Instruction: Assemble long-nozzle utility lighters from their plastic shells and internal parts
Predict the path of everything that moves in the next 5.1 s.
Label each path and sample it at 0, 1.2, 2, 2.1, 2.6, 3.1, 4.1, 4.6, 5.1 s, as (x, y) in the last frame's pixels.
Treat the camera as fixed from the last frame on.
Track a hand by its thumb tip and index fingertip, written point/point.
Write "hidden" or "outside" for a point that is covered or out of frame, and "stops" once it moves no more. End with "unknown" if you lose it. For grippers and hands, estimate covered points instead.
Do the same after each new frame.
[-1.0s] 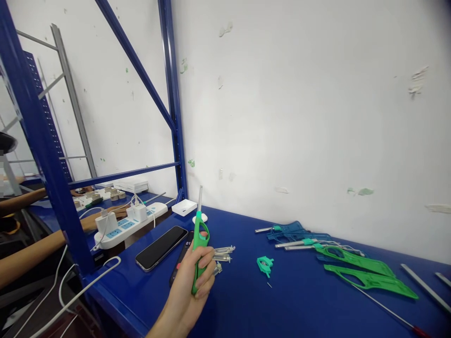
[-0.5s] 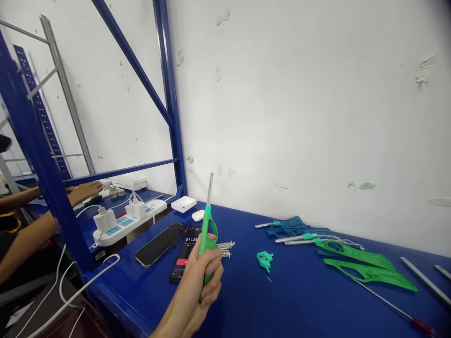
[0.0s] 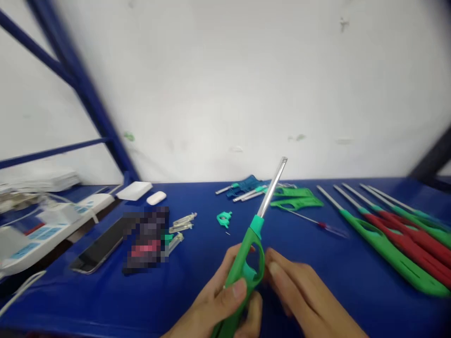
assembled green utility lighter: (248, 255) (267, 261) (291, 284) (289, 284) (288, 288) (290, 289) (296, 289) (246, 255) (261, 262)
left hand: (243, 279)/(258, 262) (263, 263)/(284, 305) (293, 292)/(308, 301) (294, 290)/(309, 294) (286, 286)/(288, 271) (285, 304)/(286, 279) (301, 294)/(307, 292) (232, 232)/(250, 231) (249, 243)/(257, 257)
right hand: (262, 265)/(257, 282) (294, 233)/(297, 289) (289, 246)/(296, 263) (289, 251)/(297, 266) (295, 257)/(289, 277) (287, 262)/(286, 278) (298, 250)/(297, 271) (271, 297)/(296, 330) (284, 293)/(298, 315)

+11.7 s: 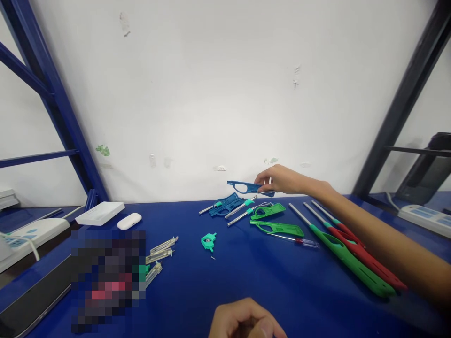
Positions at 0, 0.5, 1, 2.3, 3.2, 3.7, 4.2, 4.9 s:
blue lighter shell half: (251, 188) (264, 210) (261, 272) (272, 291) (270, 296) (270, 295) (265, 296) (261, 299)
metal nozzle with teal collar and wires: (248, 212) (260, 235) (257, 298) (234, 306) (223, 319) (216, 328) (210, 320) (203, 310)
right hand: (256, 191)/(256, 186) (273, 225)/(273, 219) (277, 281)/(265, 266) (273, 279)/(270, 279) (270, 284)/(270, 281) (270, 284)/(271, 280) (270, 288)/(271, 281) (258, 302)/(264, 298)

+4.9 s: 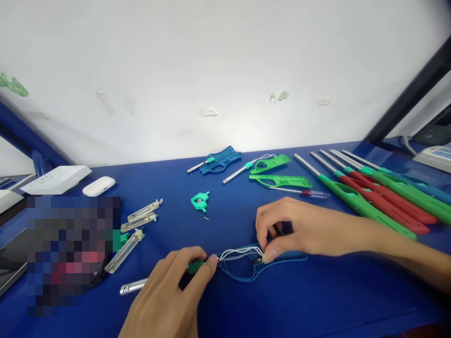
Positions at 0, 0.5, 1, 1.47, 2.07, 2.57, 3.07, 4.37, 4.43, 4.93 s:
blue lighter shell half: (262, 260) (263, 261) (260, 260) (260, 258) (257, 258) (273, 279) (277, 291) (267, 278) (268, 278) (259, 269)
metal nozzle with teal collar and wires: (197, 267) (197, 267) (197, 267) (199, 266) (198, 267) (196, 280) (204, 282) (205, 290) (205, 291) (197, 283)
right hand: (259, 265)/(265, 257) (262, 268)/(265, 262) (262, 264)/(263, 258) (263, 261)/(272, 256) (260, 264)/(271, 254) (276, 273)/(268, 259) (272, 284)/(271, 280) (270, 261)/(267, 266) (271, 261)/(266, 264) (270, 247)/(263, 254)

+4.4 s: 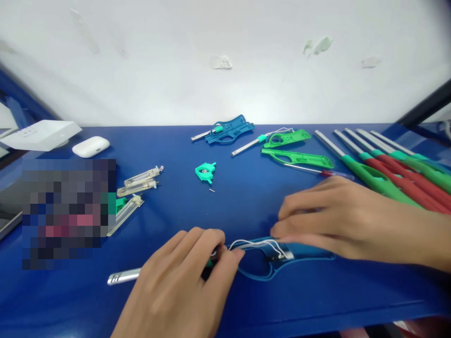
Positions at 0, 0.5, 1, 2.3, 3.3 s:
blue lighter shell half: (280, 256) (269, 246) (268, 245) (264, 243) (261, 244)
metal nozzle with teal collar and wires: (208, 262) (199, 254) (200, 253) (204, 254) (204, 253)
left hand: (228, 267)/(231, 261) (221, 246)/(226, 253) (219, 262)/(232, 230) (214, 251)/(231, 243) (228, 258)/(235, 245)
right hand: (289, 240)/(276, 241) (288, 225)/(274, 231) (283, 225)/(270, 230) (278, 235)/(278, 240) (281, 239)/(257, 237)

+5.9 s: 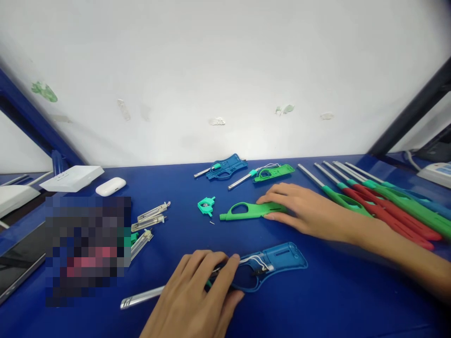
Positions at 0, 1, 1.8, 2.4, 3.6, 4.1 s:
blue lighter shell half: (268, 264) (269, 265) (269, 266) (270, 265) (246, 282) (246, 281)
metal nozzle with teal collar and wires: (209, 282) (218, 275) (220, 273) (220, 273) (182, 290) (180, 292)
teal plastic trigger piece: (206, 206) (204, 207) (217, 198) (214, 200) (196, 199) (196, 199)
left hand: (228, 283)/(239, 257) (233, 287)/(240, 265) (236, 287)/(239, 265) (236, 287)/(240, 265) (188, 275)/(203, 271) (209, 274)/(216, 278)
right hand: (266, 216)/(257, 206) (212, 210)/(207, 205) (213, 192)/(205, 193) (197, 209)/(203, 206) (189, 233)/(186, 230) (115, 266)/(139, 266)

